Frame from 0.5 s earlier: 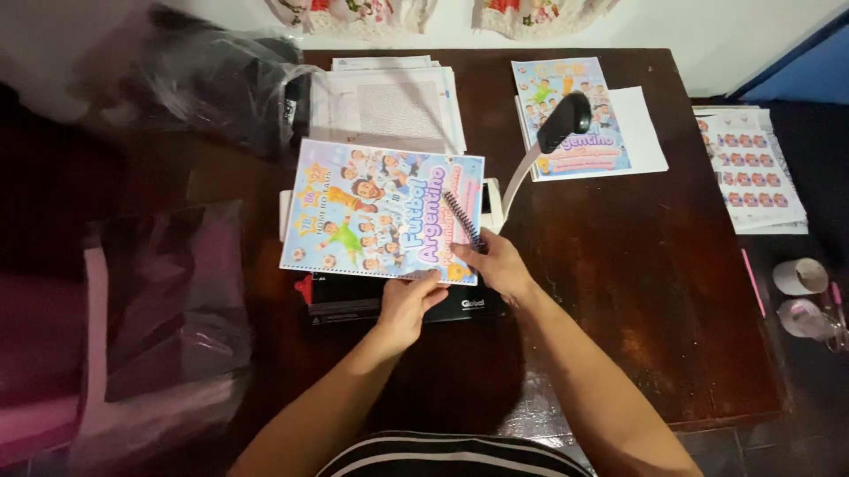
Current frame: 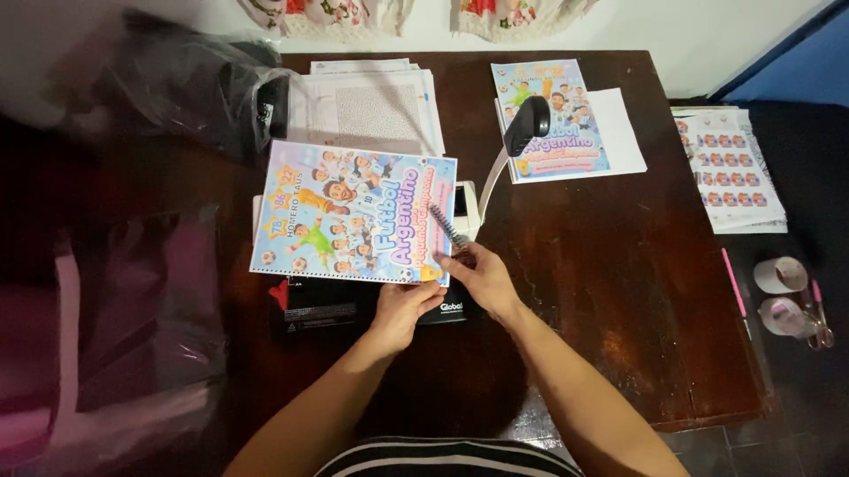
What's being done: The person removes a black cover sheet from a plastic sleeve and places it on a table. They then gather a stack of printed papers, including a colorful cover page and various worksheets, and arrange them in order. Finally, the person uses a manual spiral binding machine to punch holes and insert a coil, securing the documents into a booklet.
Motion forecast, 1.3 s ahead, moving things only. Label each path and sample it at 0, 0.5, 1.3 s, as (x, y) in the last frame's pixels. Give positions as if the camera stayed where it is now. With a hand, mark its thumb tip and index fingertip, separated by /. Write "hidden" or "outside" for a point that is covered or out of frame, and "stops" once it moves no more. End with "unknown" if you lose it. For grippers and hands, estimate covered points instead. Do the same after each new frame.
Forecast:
black spiral binding coil: (448, 229) (496, 287) (462, 288)
right hand: (443, 260)/(442, 251) (490, 315)/(497, 299) (469, 293)/(467, 289)

